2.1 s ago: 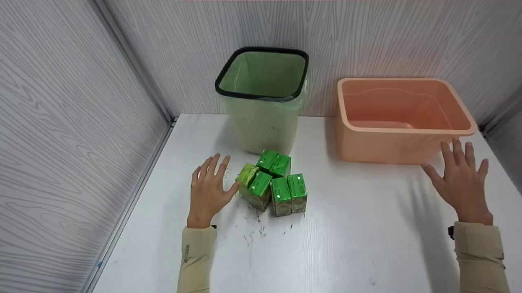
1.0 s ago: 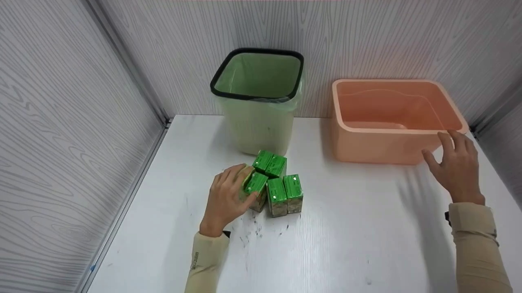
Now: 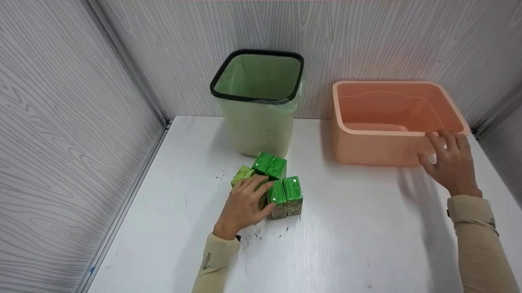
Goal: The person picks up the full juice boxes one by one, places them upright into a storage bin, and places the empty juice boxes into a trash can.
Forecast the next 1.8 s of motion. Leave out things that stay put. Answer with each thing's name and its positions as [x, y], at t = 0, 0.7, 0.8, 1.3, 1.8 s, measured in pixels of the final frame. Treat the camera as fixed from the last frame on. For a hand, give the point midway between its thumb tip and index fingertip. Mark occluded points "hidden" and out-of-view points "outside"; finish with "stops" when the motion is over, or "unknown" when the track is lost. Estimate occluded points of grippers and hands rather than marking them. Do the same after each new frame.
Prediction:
left hand: [272, 188] [278, 188] [279, 189] [280, 192] [283, 194]

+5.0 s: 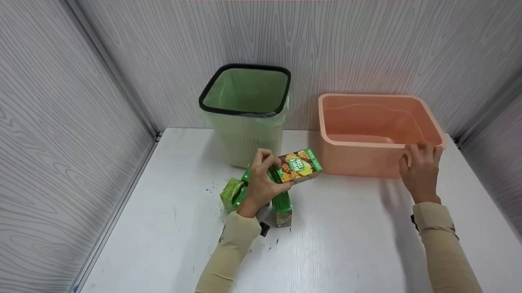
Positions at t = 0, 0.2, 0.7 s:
green juice box: [298, 167] [300, 162] [308, 153]
left hand: [283, 170] [286, 167] [295, 155]

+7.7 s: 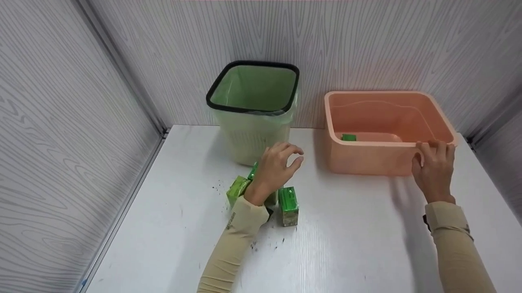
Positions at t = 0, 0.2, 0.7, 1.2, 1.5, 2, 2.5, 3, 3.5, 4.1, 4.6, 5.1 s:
green juice box: [289, 206] [289, 206] [289, 206] [289, 206] [289, 206] [289, 206] [291, 206] [294, 205] [299, 204] [314, 192] [325, 182] [331, 174]
left hand: [300, 153] [297, 158] [293, 169] [294, 180] [294, 186] [295, 195] [297, 202] [298, 203] [302, 203] [301, 195] [309, 186] [311, 181]

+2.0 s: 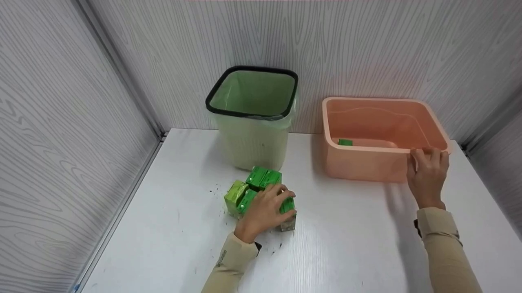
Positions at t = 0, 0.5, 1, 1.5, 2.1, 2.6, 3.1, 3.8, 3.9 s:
green juice box: [287, 212] [289, 210] [291, 210] [297, 208] [311, 197] [323, 187] [329, 179] [336, 161] [337, 158]
left hand: [292, 199] [294, 207] [296, 208] [300, 207] [299, 200] [306, 191] [309, 186] [315, 171] [316, 167]

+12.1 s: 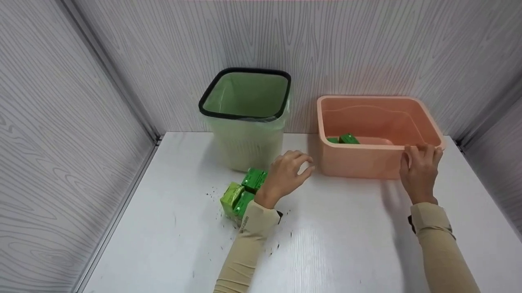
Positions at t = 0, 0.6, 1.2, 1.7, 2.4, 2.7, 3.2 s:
left hand: [309, 162] [293, 164] [268, 168] [251, 178] [252, 193] [253, 194] [255, 198]

